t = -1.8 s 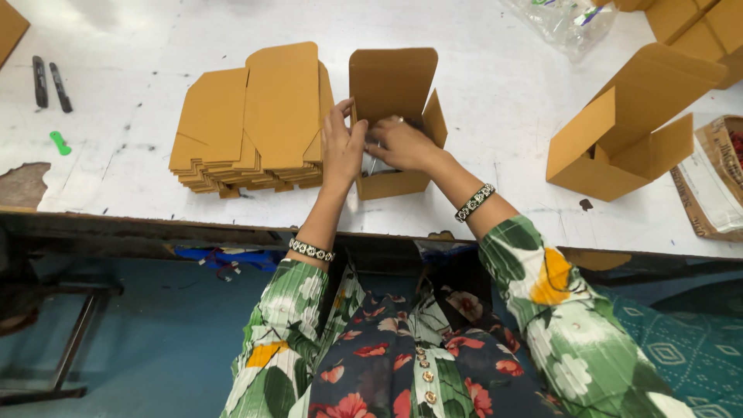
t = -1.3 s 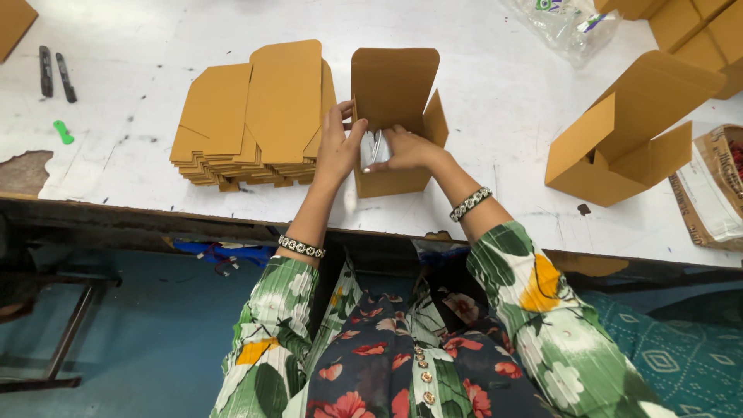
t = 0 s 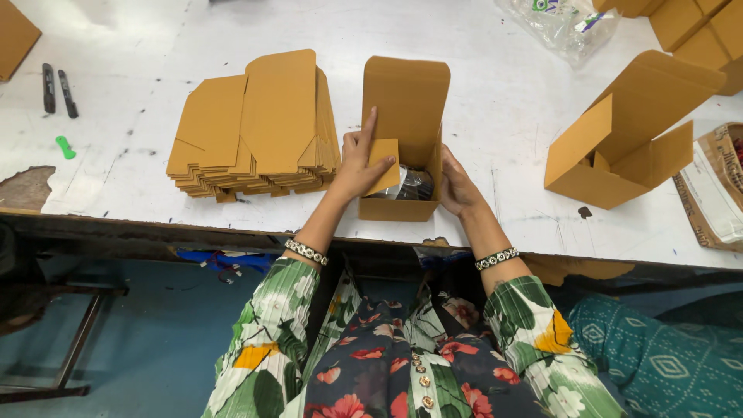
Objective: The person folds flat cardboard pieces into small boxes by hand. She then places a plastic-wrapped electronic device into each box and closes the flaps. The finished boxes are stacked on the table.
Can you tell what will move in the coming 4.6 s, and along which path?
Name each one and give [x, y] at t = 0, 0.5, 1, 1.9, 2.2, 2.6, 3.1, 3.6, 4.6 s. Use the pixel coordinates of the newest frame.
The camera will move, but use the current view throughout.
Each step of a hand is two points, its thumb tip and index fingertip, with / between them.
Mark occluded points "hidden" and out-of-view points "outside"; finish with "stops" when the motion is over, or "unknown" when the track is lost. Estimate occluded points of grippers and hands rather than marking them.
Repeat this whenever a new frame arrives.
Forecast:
brown cardboard box: [402, 165] [399, 167] [405, 185] [402, 180] [403, 182] [404, 182] [407, 180] [405, 174] [540, 73]
left hand: [392, 160]/[372, 109] [391, 157]/[379, 130] [366, 179]/[381, 174] [392, 203]/[400, 178] [386, 205]/[402, 188] [387, 204]/[399, 189] [386, 218]/[400, 197] [389, 209]/[393, 186] [384, 207]/[384, 198]
right hand: [442, 152]/[421, 136] [410, 158]/[418, 127] [440, 172]/[425, 165] [415, 200]/[402, 170] [418, 205]/[411, 185] [418, 203]/[416, 186] [413, 217]/[413, 195] [413, 206]/[411, 184] [506, 92]/[537, 64]

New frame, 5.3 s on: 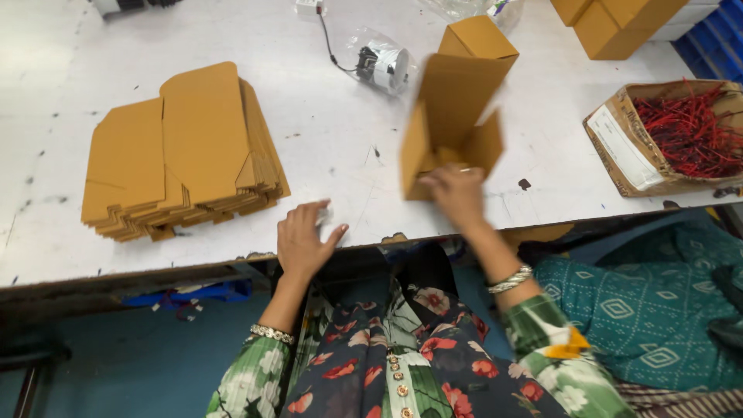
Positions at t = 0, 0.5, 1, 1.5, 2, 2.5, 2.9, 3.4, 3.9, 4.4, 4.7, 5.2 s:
brown cardboard box: [450, 142] [340, 184] [340, 178] [348, 178] [342, 179] [341, 184] [329, 171] stops
plastic-wrapped electronic device: [382, 65] [382, 65] [382, 65] [378, 72] [428, 143] [425, 172] [482, 181] [506, 264] [467, 261] [427, 259] [393, 247] [374, 251]
left hand: [346, 228]/[325, 202] [345, 242]/[290, 182] [341, 243]/[291, 185] [346, 245]/[300, 186] [344, 244]/[295, 185] [344, 244]/[292, 185] [351, 246]/[317, 226] [444, 186]/[456, 167] [458, 254]/[452, 223] [421, 265]/[409, 225] [406, 263]/[378, 215] [390, 264]/[364, 218]
right hand: [426, 181]/[432, 180] [368, 209]/[364, 205] [380, 99]/[393, 32] [363, 93]/[365, 72] [453, 119]/[458, 121] [428, 203]/[422, 145] [452, 204]/[477, 173] [476, 284]/[490, 259] [437, 281]/[480, 242] [406, 281]/[444, 230] [386, 274]/[421, 216] [371, 275]/[387, 209]

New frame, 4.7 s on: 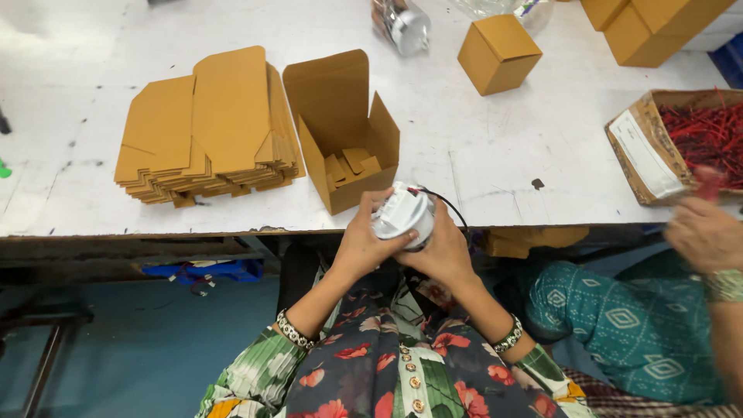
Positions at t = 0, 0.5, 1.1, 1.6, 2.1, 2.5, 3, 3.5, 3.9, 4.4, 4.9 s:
brown cardboard box: [346, 146] [346, 146] [346, 146] [350, 165] [348, 152] [349, 153] [349, 153] [349, 149] [347, 154] [345, 153] [342, 158]
plastic-wrapped electronic device: [404, 218] [388, 217] [408, 196] [347, 125] [344, 159] [345, 162] [345, 168] [351, 160] [354, 167] [353, 164] [359, 177]
left hand: [416, 237]/[390, 191] [400, 239]/[377, 193] [380, 219]/[365, 165] [309, 152]/[303, 128] [314, 154]/[304, 127] [320, 155]/[307, 126] [312, 163]/[291, 129] [337, 190]/[347, 179] [340, 185]/[339, 176] [333, 182]/[338, 175] [339, 169]/[350, 163]
right hand: [396, 251]/[432, 196] [381, 250]/[399, 183] [395, 228]/[426, 164] [356, 165]/[341, 93] [351, 183]/[315, 134] [335, 190]/[314, 131] [362, 182]/[346, 155] [419, 114]/[415, 111] [397, 129]/[383, 123] [395, 129]/[379, 123] [388, 139]/[377, 135]

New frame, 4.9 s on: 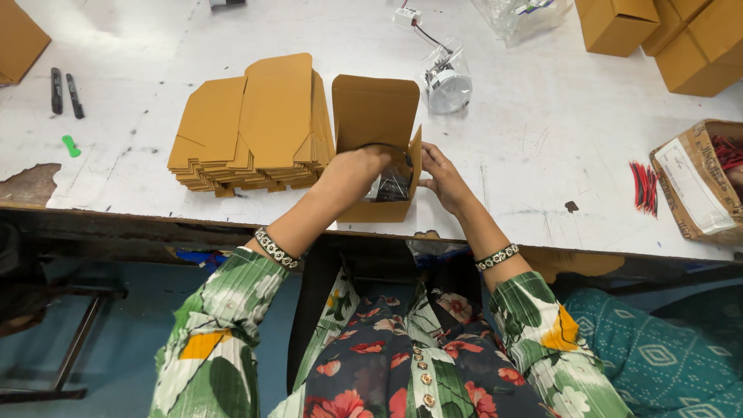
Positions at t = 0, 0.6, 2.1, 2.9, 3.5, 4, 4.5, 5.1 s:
brown cardboard box: [377, 165] [373, 168] [396, 188] [394, 179] [393, 178] [390, 179] [391, 176] [402, 174]
left hand: [372, 175]/[382, 170] [402, 171]/[400, 166] [379, 208]/[376, 183] [387, 206]/[382, 179] [378, 204]/[381, 188] [376, 200]/[379, 189] [373, 209]/[380, 195] [383, 224]/[383, 212]
right hand: [423, 150]/[411, 145] [414, 154]/[406, 145] [422, 209]/[417, 174] [415, 213]/[411, 176] [417, 202]/[401, 180] [419, 195]/[410, 183] [419, 196]/[414, 186] [404, 217]/[410, 204]

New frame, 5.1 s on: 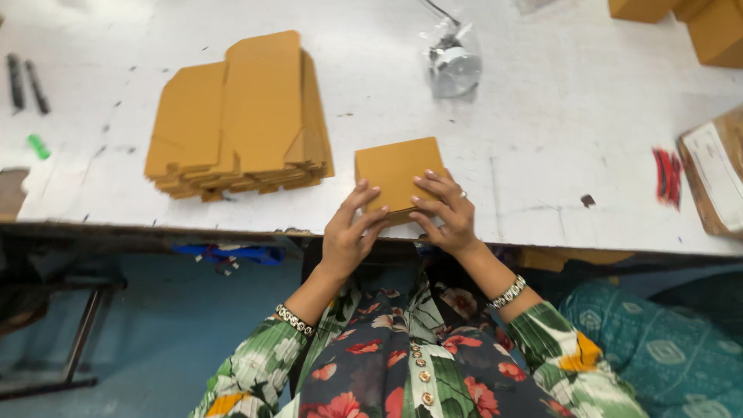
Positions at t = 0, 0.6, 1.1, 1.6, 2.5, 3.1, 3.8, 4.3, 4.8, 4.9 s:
brown cardboard box: [401, 178] [514, 142] [636, 63] [649, 23] [640, 37] stops
left hand: [383, 220]/[383, 208] [439, 204]/[432, 162] [447, 223]/[439, 192] [426, 251]/[420, 230] [454, 234]/[446, 204] [281, 176]/[252, 149] [235, 139]/[206, 112] [189, 138]/[150, 134] [178, 124]/[143, 121] [165, 109]/[148, 97]
right hand: [405, 211]/[411, 198] [484, 175]/[496, 160] [588, 100]/[622, 65] [619, 58]/[647, 19] [546, 138]/[559, 118] [457, 222]/[455, 216] [456, 228]/[454, 219] [454, 229]/[453, 221] stops

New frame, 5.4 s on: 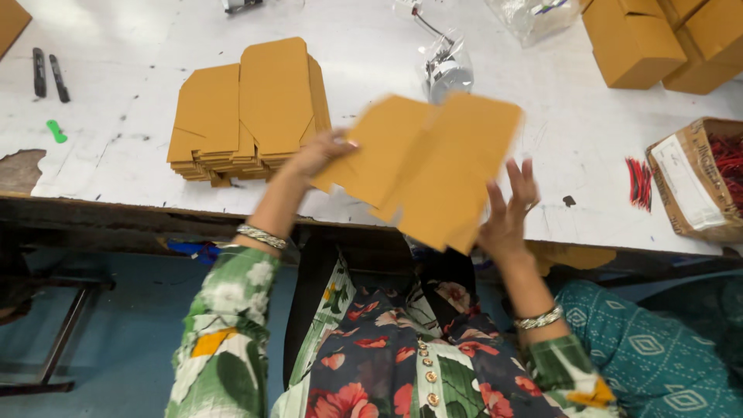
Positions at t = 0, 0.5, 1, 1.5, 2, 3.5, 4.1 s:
flat brown cardboard box blank: [424, 166] [492, 161] [484, 162] [483, 164] [479, 172] [405, 247] [403, 261]
left hand: [358, 144]/[357, 131] [375, 153]/[375, 144] [413, 181]/[398, 149] [419, 185]/[402, 142] [427, 191]/[413, 161] [428, 248]/[414, 201] [418, 257]/[414, 227]
right hand: [456, 206]/[484, 184] [492, 156]/[478, 106] [454, 159]/[449, 107] [441, 164]/[443, 116] [436, 180]/[436, 123] [435, 262]/[437, 214] [433, 292]/[449, 220]

